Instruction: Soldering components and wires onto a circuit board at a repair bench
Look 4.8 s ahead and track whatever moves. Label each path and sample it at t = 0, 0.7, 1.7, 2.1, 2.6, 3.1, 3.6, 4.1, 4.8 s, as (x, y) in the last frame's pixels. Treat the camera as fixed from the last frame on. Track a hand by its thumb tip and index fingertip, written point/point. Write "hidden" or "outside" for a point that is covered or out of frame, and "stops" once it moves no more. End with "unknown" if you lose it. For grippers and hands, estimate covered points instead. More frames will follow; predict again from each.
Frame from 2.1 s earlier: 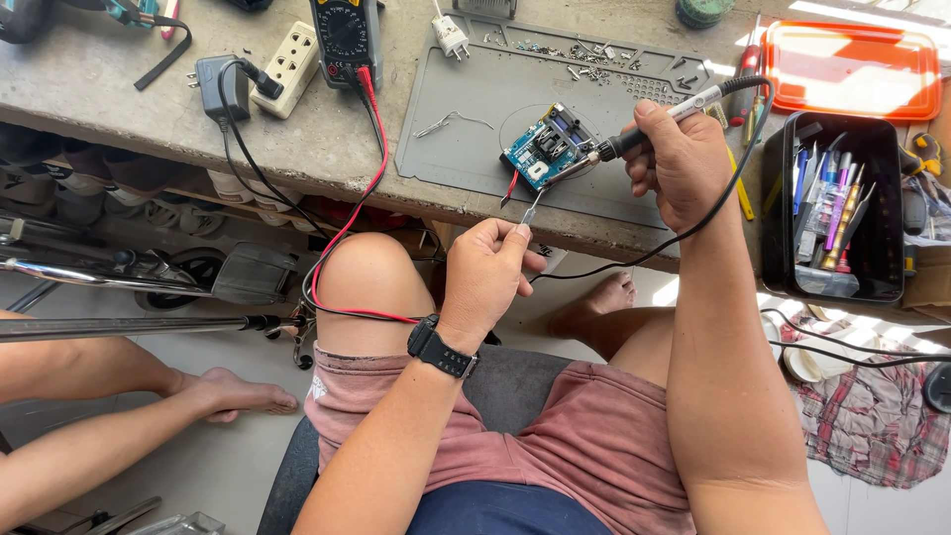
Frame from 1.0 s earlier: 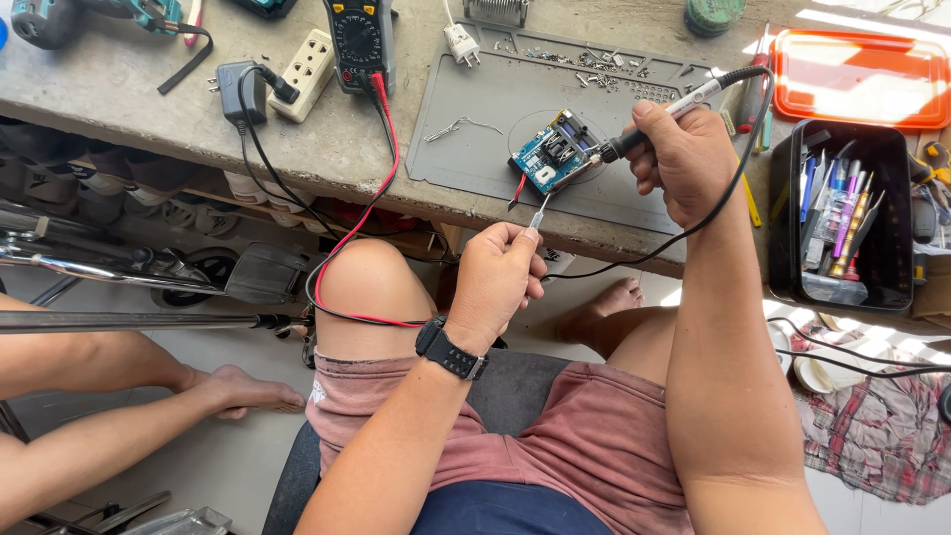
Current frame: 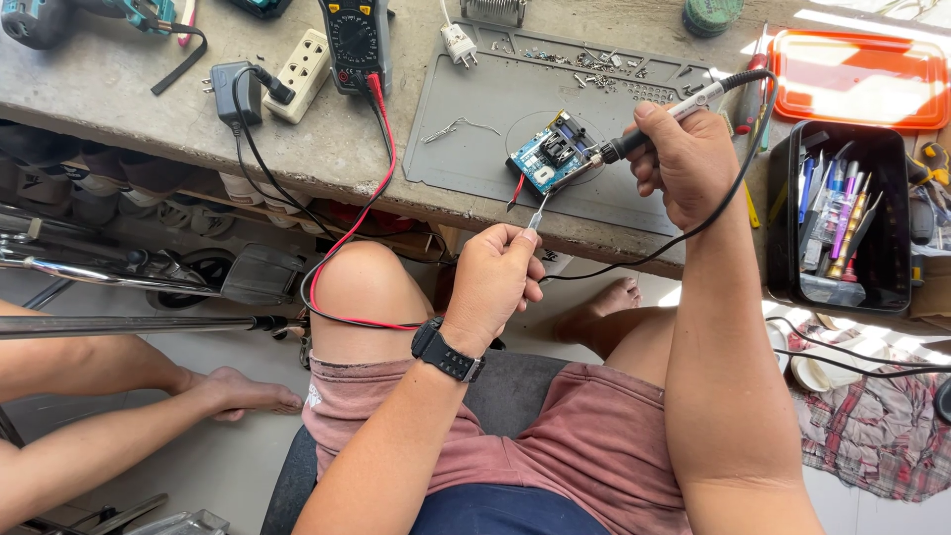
black and white soldering iron: (646, 132) (663, 129) (675, 135) (674, 136) (674, 136) (673, 138) (672, 139) (676, 136) (640, 138)
metal tweezers: (533, 223) (532, 222) (533, 221) (533, 221) (533, 221) (532, 222) (532, 223) (536, 235) (491, 163)
left hand: (531, 234)/(541, 248) (532, 233)/(538, 249) (531, 232)/(539, 248) (531, 232)/(539, 248) (531, 232)/(539, 248) (530, 232)/(539, 247) (531, 233)/(540, 248) (532, 248)/(538, 267) (504, 184)/(521, 172)
right hand: (642, 107)/(630, 134) (675, 97)/(657, 127) (688, 106)/(666, 134) (686, 107)/(666, 135) (685, 107)/(666, 135) (684, 108)/(664, 136) (684, 108)/(665, 137) (690, 104)/(666, 135) (639, 135)/(633, 124)

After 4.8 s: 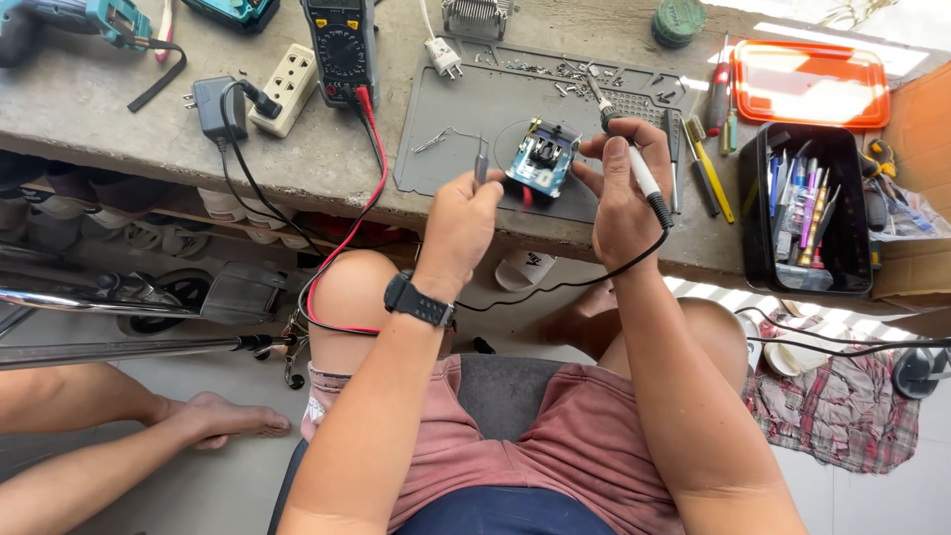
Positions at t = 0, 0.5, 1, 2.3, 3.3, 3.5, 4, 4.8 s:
black and white soldering iron: (623, 141) (706, 154) (669, 241) (653, 249) (639, 253) (636, 253) (638, 253) (647, 252)
metal tweezers: (480, 169) (525, 207) (519, 218) (542, 219) (547, 210) (547, 210) (547, 211) (520, 196)
left hand: (494, 189)/(509, 177) (517, 219)/(540, 223) (509, 233)/(521, 235) (542, 226)/(547, 231) (547, 216)/(550, 223) (546, 216)/(550, 223) (547, 214)/(550, 223) (519, 197)/(528, 199)
right hand: (622, 138)/(615, 128) (721, 155)/(718, 134) (679, 249)/(677, 231) (658, 250)/(655, 233) (643, 258)/(641, 240) (642, 257)/(639, 241) (643, 257)/(639, 240) (653, 253)/(649, 236)

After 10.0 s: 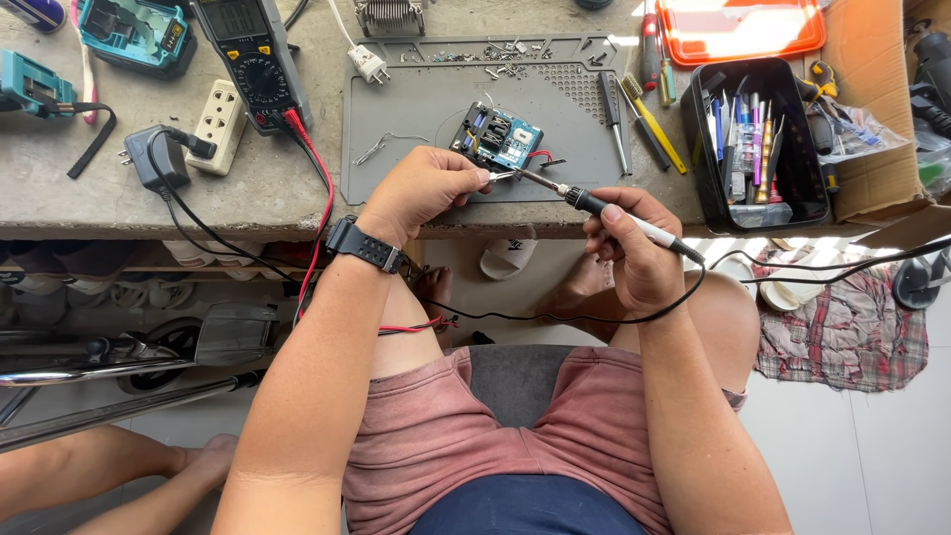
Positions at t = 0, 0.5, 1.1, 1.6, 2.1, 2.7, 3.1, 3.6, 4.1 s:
right hand: (608, 209)/(601, 194) (608, 208)/(601, 194) (610, 209)/(603, 194) (627, 204)/(617, 188) (627, 205)/(617, 189) (621, 206)/(613, 191) stops

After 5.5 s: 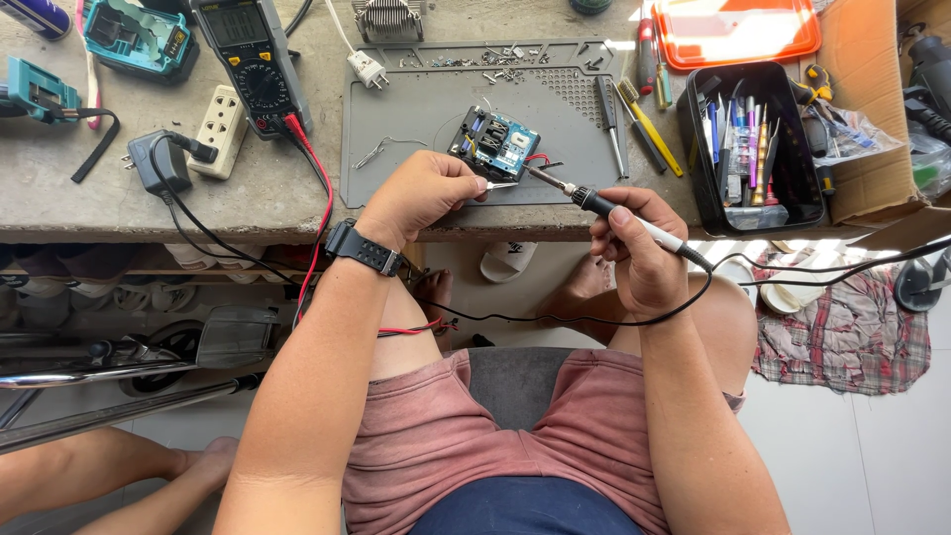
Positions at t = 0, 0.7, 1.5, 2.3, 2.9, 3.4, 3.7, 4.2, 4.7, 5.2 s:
black and white soldering iron: (612, 211) (595, 197) (591, 192) (580, 190) (577, 190) (577, 191) (578, 192) (577, 192) (578, 193) (568, 208)
metal tweezers: (489, 186) (458, 175) (460, 170) stops
left hand: (481, 187)/(485, 195) (454, 176)/(458, 183) stops
right hand: (619, 208)/(610, 194) (601, 192)/(592, 182) (594, 186)/(589, 176) (580, 184)/(575, 176) (578, 185)/(574, 175) (577, 187)/(573, 176) (578, 188)/(574, 176) (578, 188)/(573, 176) (579, 191)/(571, 180) (563, 213)/(564, 191)

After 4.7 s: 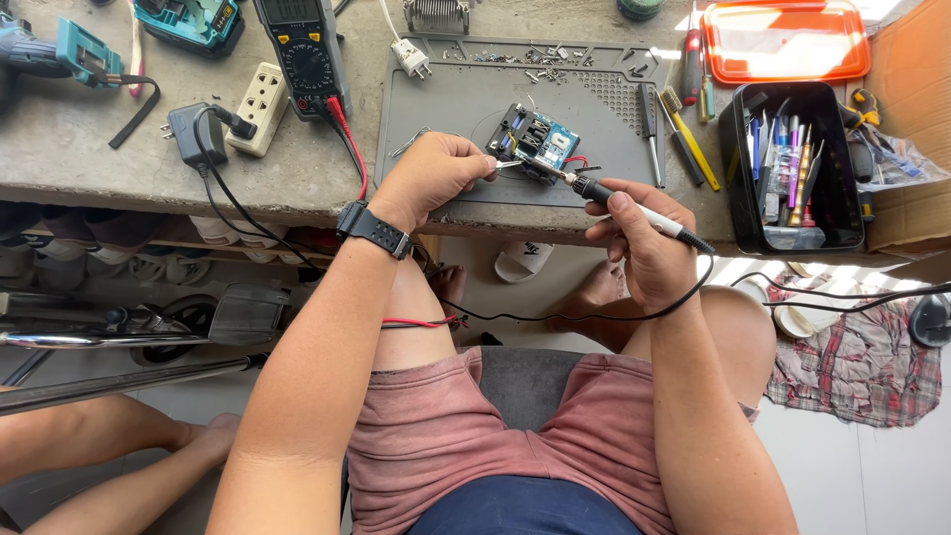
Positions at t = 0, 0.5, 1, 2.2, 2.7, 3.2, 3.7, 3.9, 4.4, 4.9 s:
black and white soldering iron: (612, 198) (602, 211) (592, 219) (630, 207) (628, 207) (625, 207) (623, 208) (625, 208) (625, 207) (610, 212)
right hand: (614, 195)/(606, 184) (597, 216)/(599, 194) (581, 228)/(588, 202) (628, 214)/(633, 190) (625, 214)/(629, 191) (624, 214)/(628, 190) (622, 214)/(624, 192) (623, 215)/(626, 192) (624, 214)/(626, 192) (609, 218)/(613, 195)

